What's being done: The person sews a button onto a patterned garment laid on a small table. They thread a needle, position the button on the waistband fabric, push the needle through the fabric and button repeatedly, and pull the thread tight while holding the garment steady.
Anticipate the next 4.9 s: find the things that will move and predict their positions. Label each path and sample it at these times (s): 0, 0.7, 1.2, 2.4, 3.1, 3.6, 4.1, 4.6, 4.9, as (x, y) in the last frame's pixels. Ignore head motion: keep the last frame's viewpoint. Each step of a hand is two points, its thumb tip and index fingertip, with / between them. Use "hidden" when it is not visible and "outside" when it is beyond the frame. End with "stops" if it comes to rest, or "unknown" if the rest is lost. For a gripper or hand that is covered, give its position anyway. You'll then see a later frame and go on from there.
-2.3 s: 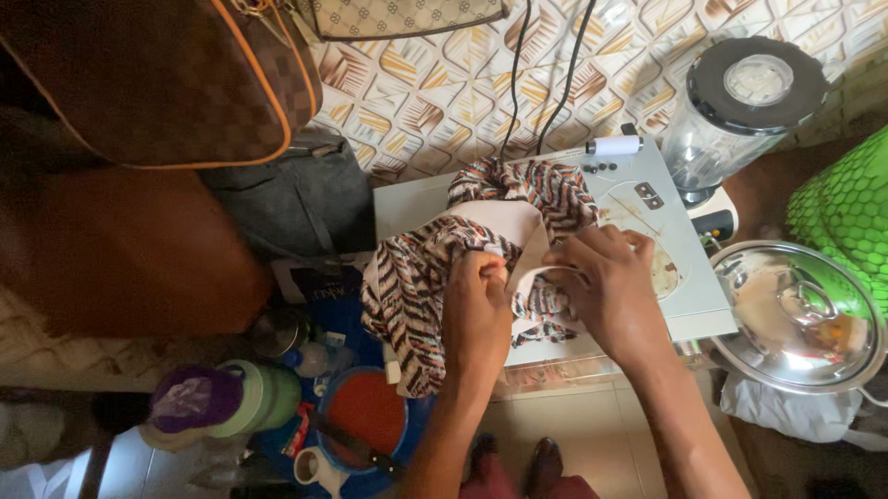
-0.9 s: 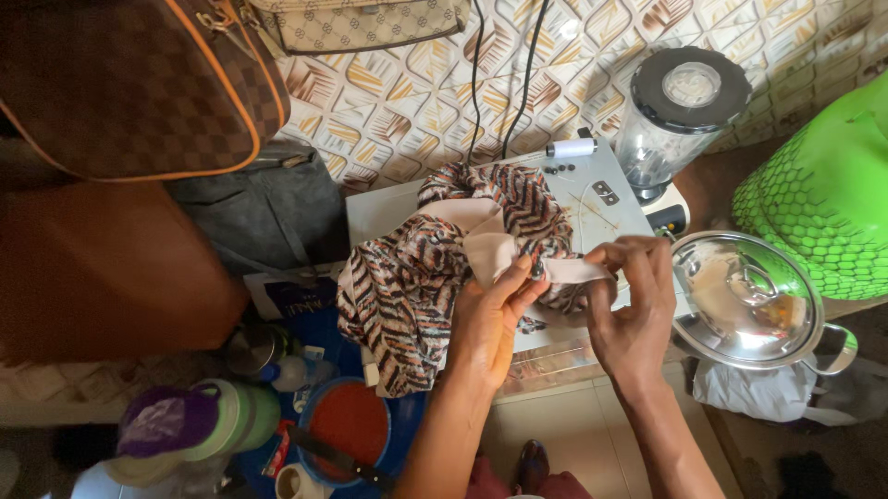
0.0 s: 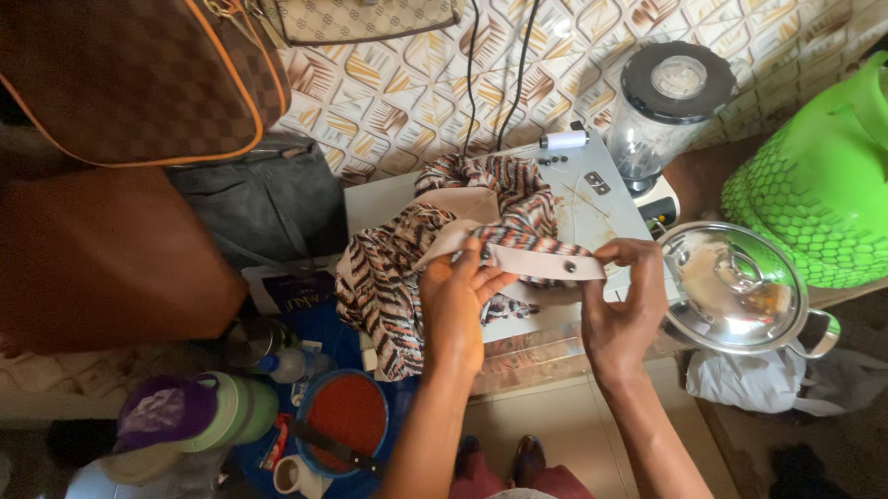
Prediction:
left hand: (471, 240)/(488, 243) (483, 247)/(498, 240) (460, 239)/(479, 235) (526, 253)/(525, 250) (528, 255)/(524, 256) (518, 253)/(515, 251) (530, 258)/(525, 255) stops
right hand: (593, 270)/(608, 255) (568, 268)/(578, 250) (544, 267)/(548, 254) (545, 265)/(551, 253) (548, 267)/(549, 257) (578, 257)/(582, 252) (553, 265)/(554, 256) stops

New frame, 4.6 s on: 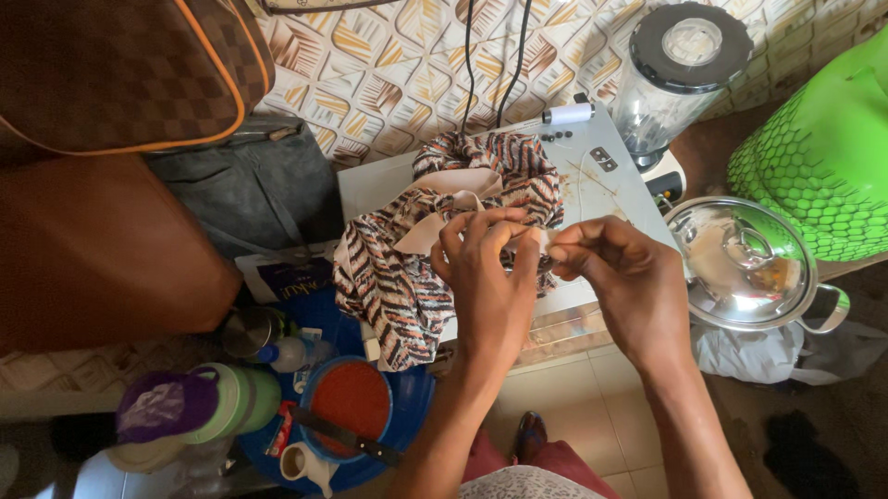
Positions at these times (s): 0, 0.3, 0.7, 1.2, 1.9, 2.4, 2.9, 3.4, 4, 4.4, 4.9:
zigzag patterned garment with beige band: (443, 240) (443, 239) (444, 237) (442, 241) (440, 243) (447, 235) (448, 232) (450, 232) (454, 227) stops
needle with white thread: hidden hidden (569, 261) (549, 265) (555, 256) (599, 218) (603, 226) (643, 217) (629, 238) (620, 221) (608, 212)
left hand: (536, 239)/(529, 240) (542, 241)/(535, 242) (527, 236)/(525, 230) (522, 234)/(520, 237) (522, 236)/(520, 239) (526, 235)/(526, 237) (534, 231)/(532, 228) (528, 229)/(527, 225) (552, 228)/(547, 232) (560, 225)/(554, 227) (551, 224)/(551, 226)
right hand: (560, 250)/(560, 243) (561, 244)/(561, 244) (597, 233)/(590, 236) (560, 247)/(555, 241) (598, 242)/(570, 245) (683, 181)/(620, 194) (635, 210)/(642, 172) (685, 195)/(683, 187) (648, 243)/(653, 236) (638, 219)/(640, 214) (621, 211)/(624, 208)

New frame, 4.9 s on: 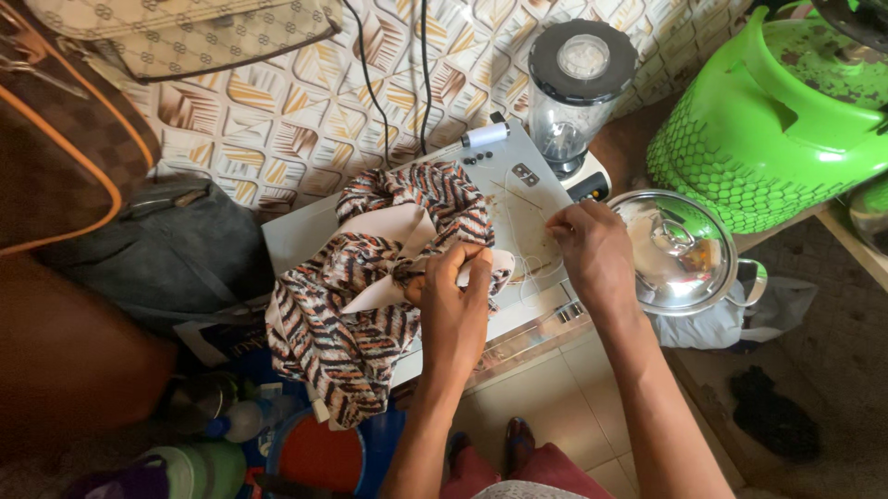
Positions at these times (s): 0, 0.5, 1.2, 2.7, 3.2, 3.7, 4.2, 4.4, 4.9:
needle with white thread: (541, 233) (525, 250) (518, 286) hidden hidden hidden hidden hidden hidden
left hand: (484, 260)/(486, 260) (463, 264)/(463, 261) (474, 278)/(474, 275) (443, 287)/(438, 290) (433, 254)/(428, 247) (405, 270)/(396, 267) (450, 274)/(433, 249) (469, 264)/(463, 251) (464, 264)/(465, 250)
right hand: (553, 230)/(555, 226) (536, 224)/(535, 221) (550, 283)/(531, 276) (508, 266)/(500, 263) (496, 250)/(506, 237) (498, 244)/(523, 245) (500, 258)/(502, 254) (499, 259)/(512, 253) (497, 263)/(508, 260)

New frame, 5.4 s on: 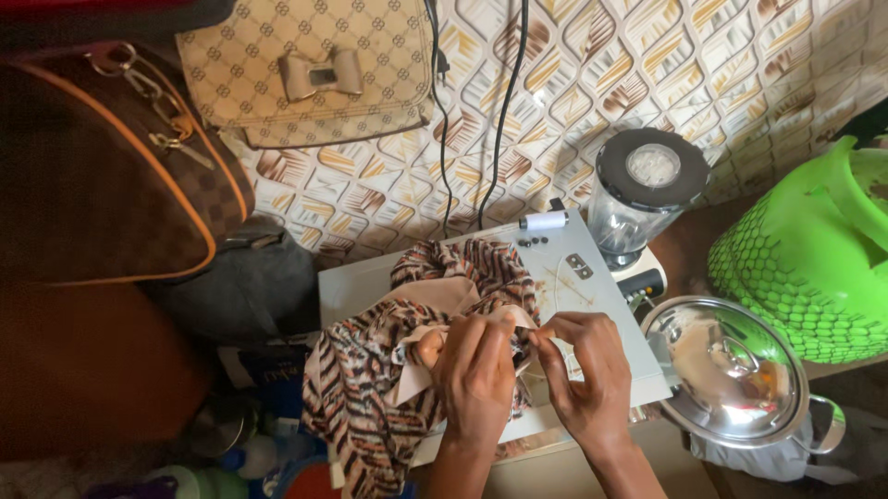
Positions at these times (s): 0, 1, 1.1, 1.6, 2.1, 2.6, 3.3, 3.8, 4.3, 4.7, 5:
zigzag patterned garment with beige band: (416, 349) (426, 341) (425, 341) (414, 342) (418, 358) (415, 359) (415, 361) stops
needle with white thread: hidden hidden hidden (530, 363) (548, 361) (546, 362) (544, 362) (546, 362) (550, 360) (545, 362) (532, 372)
small black button: hidden hidden hidden hidden hidden hidden (549, 364) (563, 368) (572, 358) (547, 366) (526, 373)
left hand: (509, 322)/(510, 322) (511, 323)/(506, 326) (513, 325)/(509, 328) (488, 336)/(488, 337) (496, 364)/(486, 339) (488, 363)/(497, 353) (503, 373)/(499, 359) stops
right hand: (537, 338)/(548, 328) (522, 245)/(526, 236) (524, 242)/(529, 234) (550, 353)/(539, 348) (550, 375)/(526, 369) (551, 373)/(536, 374) (574, 369)/(558, 355) (579, 378)/(567, 359) (588, 367)/(576, 350) (563, 373)/(570, 356) (532, 383)/(538, 374)

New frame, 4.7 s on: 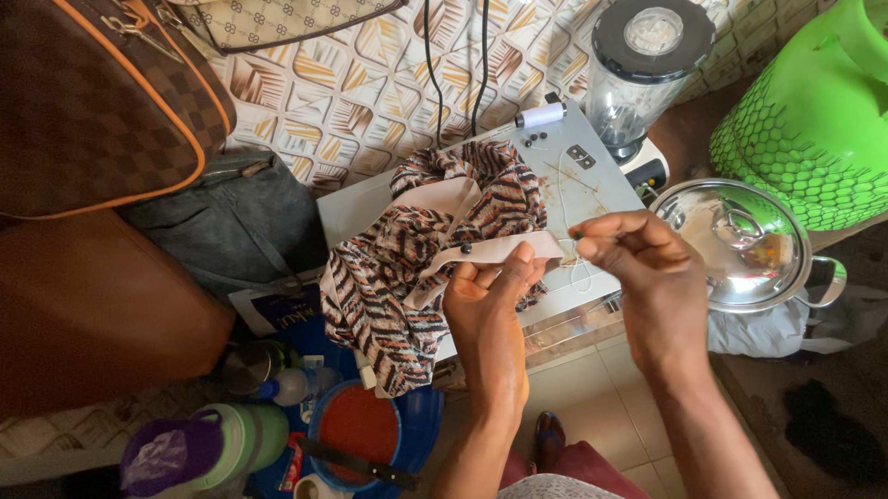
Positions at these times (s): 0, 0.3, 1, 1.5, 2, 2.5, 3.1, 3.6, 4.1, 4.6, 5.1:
small black button: (570, 242) (550, 246) (550, 244) (550, 243) (542, 244) hidden hidden hidden hidden hidden hidden
left hand: (524, 250)/(521, 240) (527, 251)/(521, 238) (520, 252)/(517, 240) (515, 249)/(519, 245) (517, 252)/(522, 252) (513, 252)/(518, 253) (509, 253)/(516, 248) (523, 261)/(524, 227) (527, 261)/(533, 245) (519, 256)/(515, 260) (524, 255)/(520, 244)
right hand: (588, 246)/(593, 229) (558, 256)/(564, 245) (551, 265)/(540, 246) (555, 255)/(563, 235) (546, 258)/(554, 242) (550, 261)/(545, 242) (539, 262)/(540, 247) (543, 253)/(549, 238) (547, 255)/(548, 240) (544, 258)/(544, 246) (540, 260)/(546, 232)

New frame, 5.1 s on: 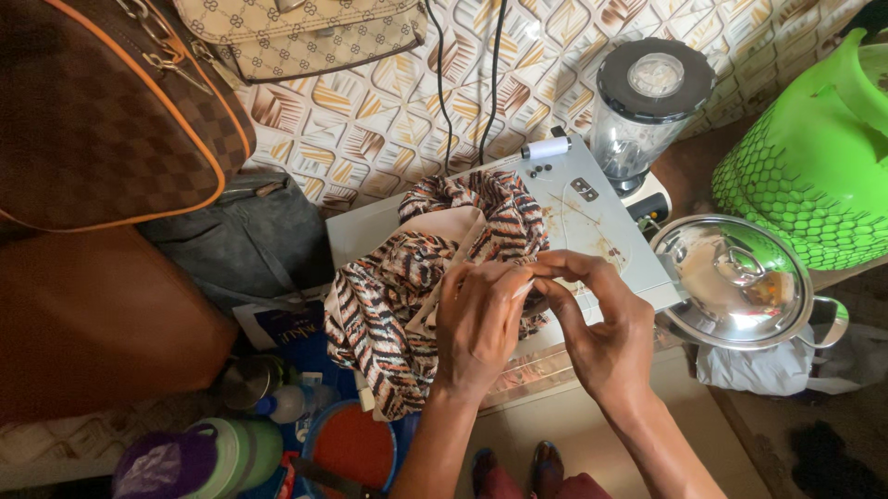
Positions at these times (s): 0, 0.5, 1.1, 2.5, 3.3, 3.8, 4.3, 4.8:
left hand: (528, 281)/(524, 271) (522, 282)/(522, 277) (510, 288)/(505, 293) (513, 287)/(532, 271) (526, 283)/(534, 269) (528, 285)/(536, 269) (490, 277)/(495, 264) (458, 284)/(461, 277)
right hand: (543, 286)/(550, 260) (539, 288)/(536, 272) (561, 270)/(551, 256) (551, 289)/(548, 276) (548, 287)/(550, 279) (551, 286)/(552, 263) (537, 298)/(551, 250) (540, 265)/(549, 254)

